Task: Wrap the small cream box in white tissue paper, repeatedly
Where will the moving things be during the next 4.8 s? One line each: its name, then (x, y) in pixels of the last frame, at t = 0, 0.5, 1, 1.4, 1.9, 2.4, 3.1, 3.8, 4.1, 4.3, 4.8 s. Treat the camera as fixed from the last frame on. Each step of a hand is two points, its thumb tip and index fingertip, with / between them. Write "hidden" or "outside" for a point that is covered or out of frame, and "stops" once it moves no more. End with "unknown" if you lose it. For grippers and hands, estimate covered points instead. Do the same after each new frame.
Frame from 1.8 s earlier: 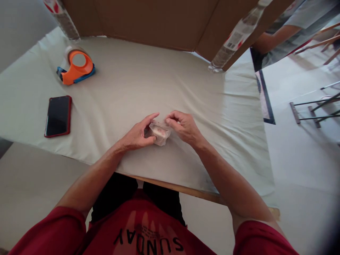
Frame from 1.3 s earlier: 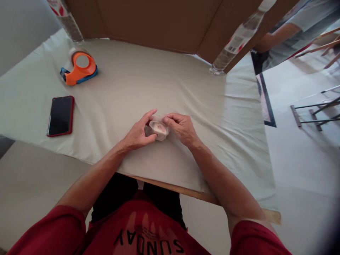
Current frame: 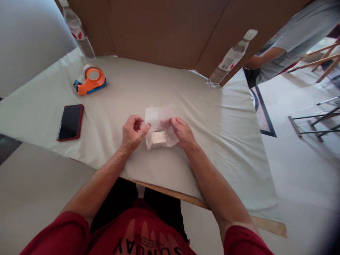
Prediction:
small cream box: (159, 139) (159, 139) (159, 139) (159, 139) (159, 139) (194, 143) (221, 155) stops
white tissue paper: (161, 129) (158, 129) (158, 127) (158, 125) (161, 139) stops
left hand: (150, 125)/(144, 121) (142, 125)/(141, 124) unknown
right hand: (171, 116)/(167, 123) (175, 115)/(171, 120) (184, 115)/(184, 112) (166, 143)/(162, 136) (170, 146)/(167, 139) (189, 145)/(192, 133) (254, 200)/(259, 191) (234, 146)/(228, 146) (247, 145)/(240, 144) (251, 149)/(246, 149) (245, 227)/(241, 229)

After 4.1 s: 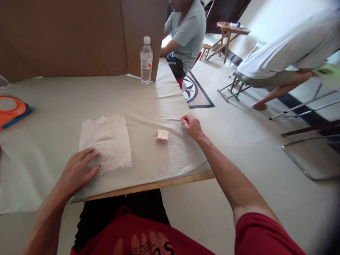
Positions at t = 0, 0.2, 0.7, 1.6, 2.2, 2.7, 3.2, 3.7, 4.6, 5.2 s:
left hand: (97, 163)/(99, 154) (97, 163)/(99, 154) (95, 162)/(96, 153) (95, 162)/(96, 151) (95, 163)/(96, 153) (97, 163)/(100, 153) (94, 163)/(98, 154) (97, 163)/(100, 153) (100, 164)/(104, 153) (115, 154)/(110, 140)
right hand: (181, 120)/(178, 121) (183, 122)/(180, 124) (202, 183)/(202, 186) (211, 199)/(205, 189) (199, 176)/(196, 174) (209, 203)/(211, 208) (195, 189)/(196, 190) (187, 183)/(192, 180) (96, 145)/(94, 139) (115, 132)/(110, 130)

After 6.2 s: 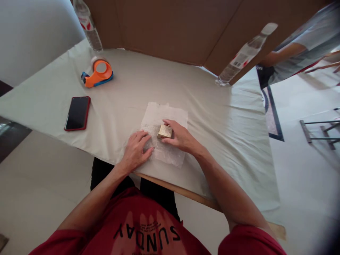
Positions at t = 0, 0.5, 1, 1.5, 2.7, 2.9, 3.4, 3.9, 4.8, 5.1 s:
white tissue paper: (164, 132) (164, 132) (165, 132) (168, 125) (165, 128) (164, 126) (164, 126) (162, 125) (168, 123) (163, 124)
left hand: (151, 146)/(152, 137) (150, 159)/(154, 149) (153, 148)/(156, 148) (159, 133)/(160, 134) (161, 132)/(158, 133) (161, 132)/(159, 133) (147, 131)/(146, 127) (144, 132)/(139, 132) (159, 126)/(152, 130) (153, 126)/(145, 129)
right hand: (163, 140)/(160, 123) (165, 139)/(163, 126) (164, 139)/(164, 126) (190, 129)/(174, 119) (175, 132)/(177, 132) (173, 133)/(169, 132) (160, 141)/(158, 136) stops

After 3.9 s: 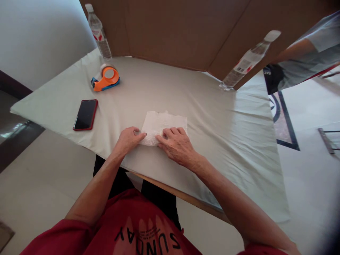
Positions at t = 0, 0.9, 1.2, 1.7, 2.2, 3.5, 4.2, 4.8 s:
white tissue paper: (164, 128) (169, 126) (164, 127) (165, 127) (171, 129) (170, 130) (164, 129) (163, 129)
left hand: (145, 134)/(141, 133) (160, 129)/(153, 132) (154, 129)/(146, 131) (151, 130)/(147, 132) (159, 137)/(164, 135) (166, 142)/(167, 140) (162, 142)/(167, 138) (165, 139)/(164, 127)
right hand: (160, 142)/(160, 139) (159, 143)/(161, 137) (159, 143)/(161, 138) (159, 143)/(161, 139) (172, 143)/(168, 139) (177, 138)/(180, 143) (173, 141)/(167, 142) (171, 144)/(164, 140)

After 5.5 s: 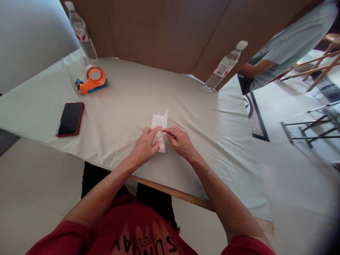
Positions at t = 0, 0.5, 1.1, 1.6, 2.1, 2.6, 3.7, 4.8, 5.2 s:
white tissue paper: (159, 130) (160, 132) (161, 131) (160, 132) (158, 140) (158, 147) (159, 140) stops
left hand: (156, 143)/(162, 128) (157, 143)/(162, 138) (157, 142)/(160, 137) (156, 142)/(160, 137) (156, 139)/(153, 125) (152, 148)/(156, 134) (157, 144)/(155, 134) (157, 144)/(158, 136) (158, 144)/(158, 137)
right hand: (168, 135)/(160, 134) (166, 127)/(166, 123) (161, 125)/(160, 125) (158, 127)/(158, 130) (158, 137)/(151, 137) (159, 151)/(152, 138) (168, 135)/(167, 130) (161, 137)/(159, 127) (162, 130)/(160, 125)

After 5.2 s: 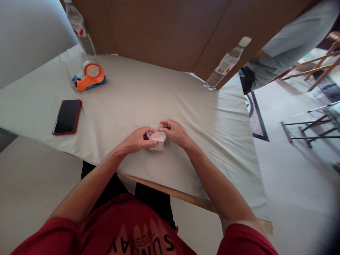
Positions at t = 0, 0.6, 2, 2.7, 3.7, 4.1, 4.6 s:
left hand: (157, 143)/(157, 136) (160, 139)/(158, 133) (160, 132)/(159, 122) (156, 134)/(157, 121) stops
right hand: (161, 129)/(159, 123) (159, 129)/(160, 131) (159, 128)/(157, 132) (158, 130)/(156, 134) (158, 135)/(154, 133) (167, 133)/(162, 127) (157, 143)/(158, 126)

